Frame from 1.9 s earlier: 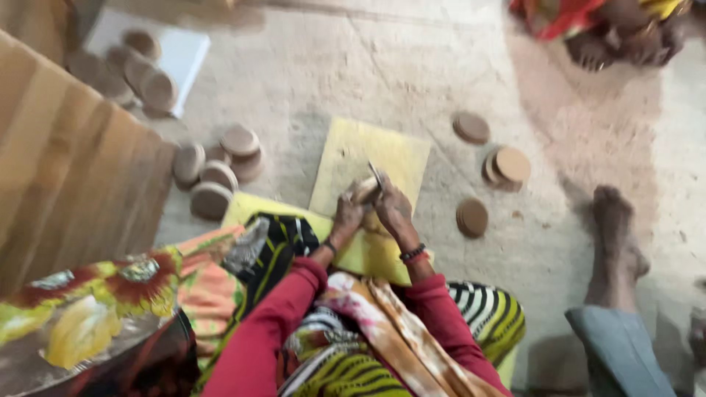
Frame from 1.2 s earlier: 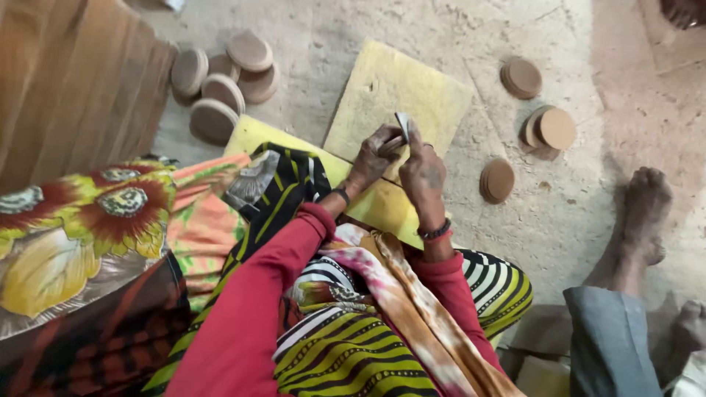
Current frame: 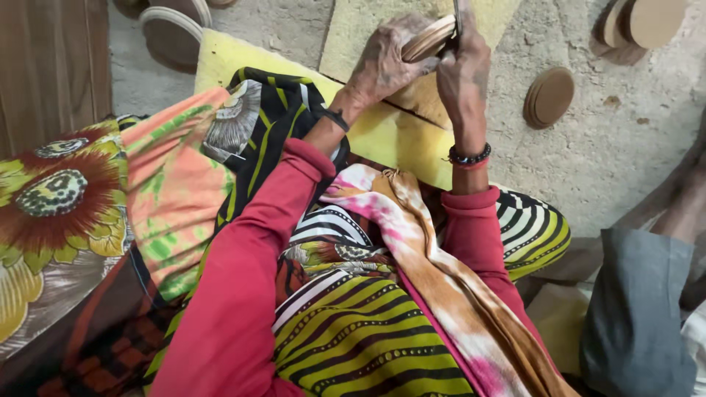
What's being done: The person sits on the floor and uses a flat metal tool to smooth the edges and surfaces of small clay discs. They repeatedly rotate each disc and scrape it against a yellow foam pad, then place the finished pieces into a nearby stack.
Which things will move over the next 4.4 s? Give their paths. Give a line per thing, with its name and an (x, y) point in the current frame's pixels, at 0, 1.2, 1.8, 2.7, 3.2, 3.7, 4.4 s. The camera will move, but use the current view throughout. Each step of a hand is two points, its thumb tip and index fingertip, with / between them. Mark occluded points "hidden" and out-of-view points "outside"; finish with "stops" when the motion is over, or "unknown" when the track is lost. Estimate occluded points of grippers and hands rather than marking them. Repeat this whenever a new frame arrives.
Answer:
oval disc with pale grooved rim: (428, 39) (404, 47) (407, 46) (382, 28) (387, 31) (386, 29) (394, 25)
flat gray rectangular smoothing tool: (458, 20) (419, 26) (422, 34) (441, 30) stops
small stack of thin brown discs: (548, 97) (548, 97) (548, 97) hidden hidden (523, 14) (515, 23)
left hand: (439, 59)/(433, 23) (409, 60)/(423, 33) (414, 58)/(423, 28) (379, 61)/(371, 7) (386, 62)/(386, 19) (386, 61)/(385, 15) (394, 55)/(384, 6)
right hand: (456, 46)/(458, 6) (428, 74)/(439, 25) (424, 71)/(441, 27) (542, 28)/(586, 30) outside/(542, 5) (535, 3)/(518, 1) (518, 16)/(511, 13)

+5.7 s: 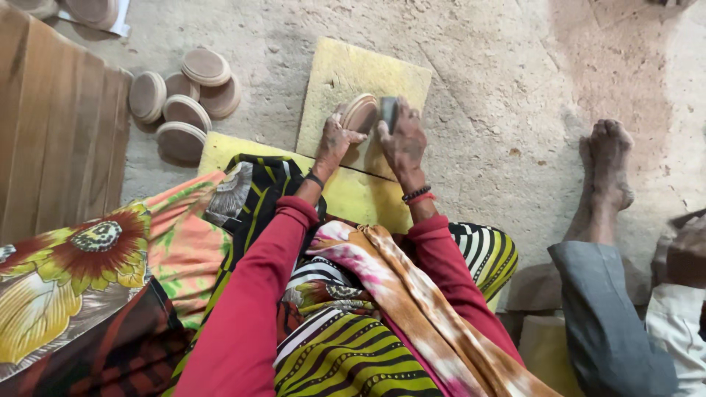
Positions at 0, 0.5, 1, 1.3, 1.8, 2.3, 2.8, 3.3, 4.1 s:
oval disc with pale grooved rim: (360, 115) (373, 125) (369, 124) (371, 122) (371, 122) (361, 123) (360, 130) (358, 126) (350, 128)
flat gray rectangular smoothing tool: (388, 112) (386, 110) (377, 108) (375, 111) (378, 107) (369, 111) (372, 116) (374, 111) (357, 120)
left hand: (366, 136)/(354, 109) (368, 143)/(375, 117) (371, 136)/(374, 115) (372, 138)/(381, 113) (368, 134)/(376, 108) (364, 141)/(375, 116) (362, 139)/(366, 116) stops
right hand: (387, 122)/(404, 100) (385, 138)/(390, 103) (379, 129)/(378, 100) (379, 118)/(379, 101) (382, 121)/(388, 91) (380, 132)/(381, 98) (373, 141)/(385, 107) (369, 134)/(384, 96) (354, 146)/(371, 108)

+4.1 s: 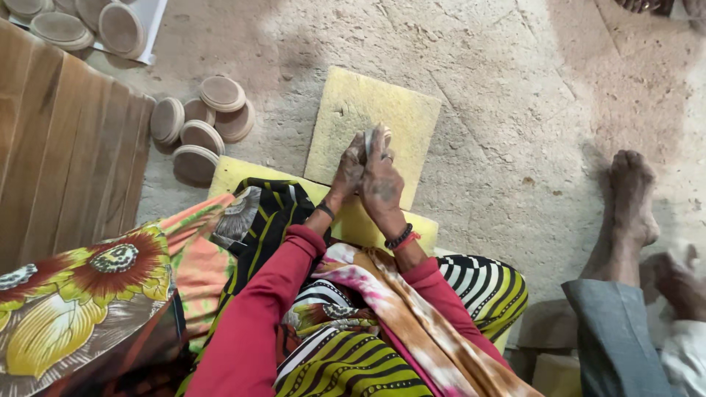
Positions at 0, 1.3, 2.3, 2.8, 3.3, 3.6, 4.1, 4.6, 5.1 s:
oval disc with pale grooved rim: (364, 148) (377, 149) (372, 152) (374, 152) (378, 155) (389, 155) (378, 153) (382, 157) (385, 160)
flat gray rectangular smoothing tool: (370, 141) (393, 130) (383, 139) (388, 134) (388, 145) (397, 138) (389, 136) (396, 142) (400, 144)
left hand: (374, 161)/(377, 135) (377, 164)/(379, 142) (374, 166)/(384, 146) (376, 166)/(385, 145) (382, 165)/(391, 156) (375, 160)/(382, 150) (376, 159)/(384, 148) (375, 178)/(383, 159) (378, 171)/(391, 154)
right hand: (367, 165)/(385, 129) (392, 155)/(394, 118) (383, 164)/(399, 131) (381, 165)/(397, 129) (392, 162)/(396, 133) (402, 163)/(389, 129) (395, 157)/(397, 118) (394, 162)/(397, 131) (410, 167)/(412, 136)

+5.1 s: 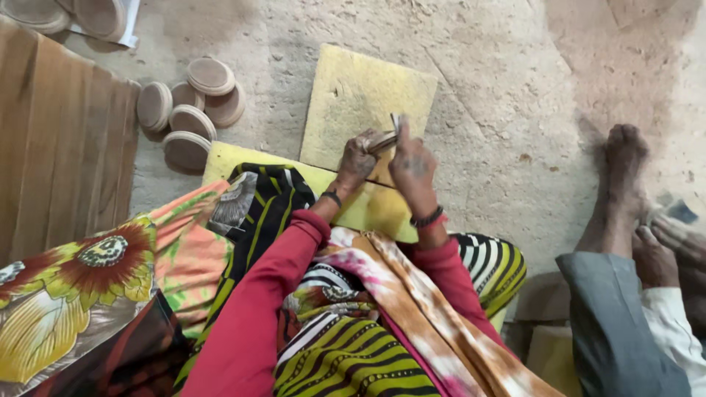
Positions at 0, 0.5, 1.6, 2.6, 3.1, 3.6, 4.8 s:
oval disc with pale grooved rim: (381, 142) (376, 141) (368, 129) (357, 132) (353, 127) (356, 126) (350, 139)
flat gray rectangular smoothing tool: (395, 126) (388, 124) (380, 105) (368, 113) (373, 112) (375, 115) (358, 126)
left hand: (373, 154)/(386, 136) (379, 146)/(388, 135) (375, 137)/(380, 122) (364, 143)/(365, 126) (358, 143)/(361, 120) (359, 142)/(361, 121) (360, 148)/(366, 131)
right hand: (405, 149)/(406, 117) (399, 153)/(403, 117) (386, 131)/(384, 89) (369, 131)/(362, 95) (361, 140)/(380, 94) (352, 142)/(379, 96) (371, 151)/(365, 122)

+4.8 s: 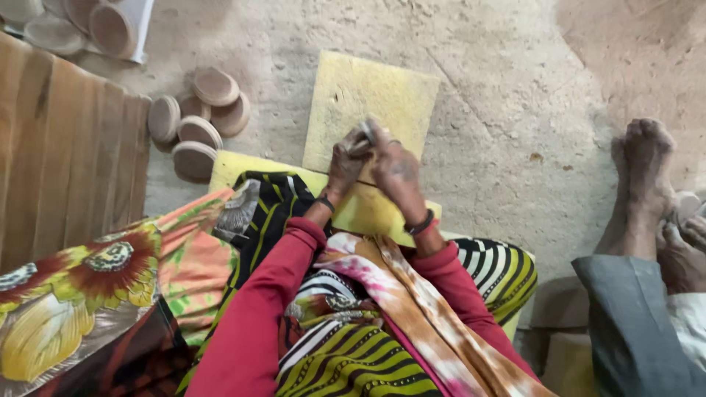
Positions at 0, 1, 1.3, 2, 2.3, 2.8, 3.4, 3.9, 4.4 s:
oval disc with pale grooved rim: (360, 143) (356, 149) (371, 143) (364, 147) (371, 140) (368, 137) stops
flat gray rectangular smoothing tool: (367, 130) (360, 136) (384, 124) (373, 140) (387, 123) (379, 118) (386, 120) stops
right hand: (381, 155)/(373, 126) (372, 159)/(376, 124) (389, 138)/(382, 103) (389, 165)/(388, 129) (398, 137)/(388, 115) (376, 138)/(370, 101) (378, 143)/(387, 98) (384, 141)/(390, 97) (389, 138)/(383, 92)

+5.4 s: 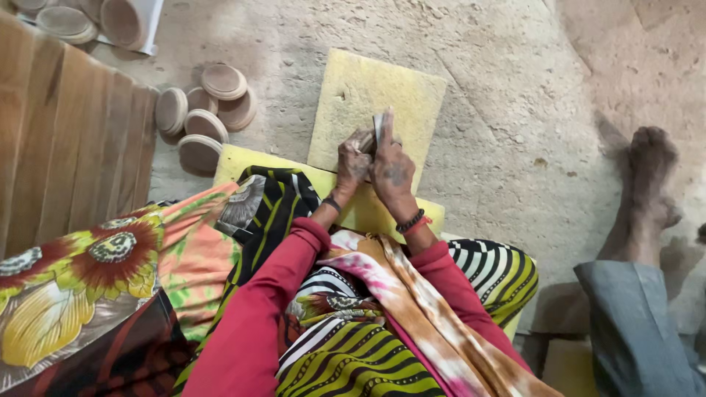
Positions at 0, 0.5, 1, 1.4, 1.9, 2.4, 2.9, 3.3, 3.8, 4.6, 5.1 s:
oval disc with pale grooved rim: (367, 141) (365, 143) (364, 144) (372, 142) (377, 147) (375, 145) (374, 142) (373, 142) (367, 133) (363, 131) (357, 129)
flat gray rectangular smoothing tool: (378, 128) (376, 133) (373, 134) (386, 123) (391, 130) (387, 124) (384, 122) (389, 127) (378, 123) (372, 118) (364, 118)
left hand: (370, 151)/(376, 135) (367, 156)/(378, 136) (370, 154)/(379, 133) (375, 159)/(379, 138) (366, 160)/(378, 139) (365, 155)/(375, 136) (364, 156)/(368, 137) (368, 155)/(372, 137) (378, 142)/(381, 126) (366, 141)/(375, 130) (362, 142)/(371, 120)
right hand: (381, 156)/(393, 115) (378, 165)/(395, 124) (369, 157)/(387, 119) (386, 151)/(389, 111) (404, 152)/(392, 117) (400, 155)/(391, 116) (391, 148)/(379, 121) (401, 147)/(388, 109) (389, 147)/(389, 107) (374, 146)/(385, 104) (370, 144)/(382, 106)

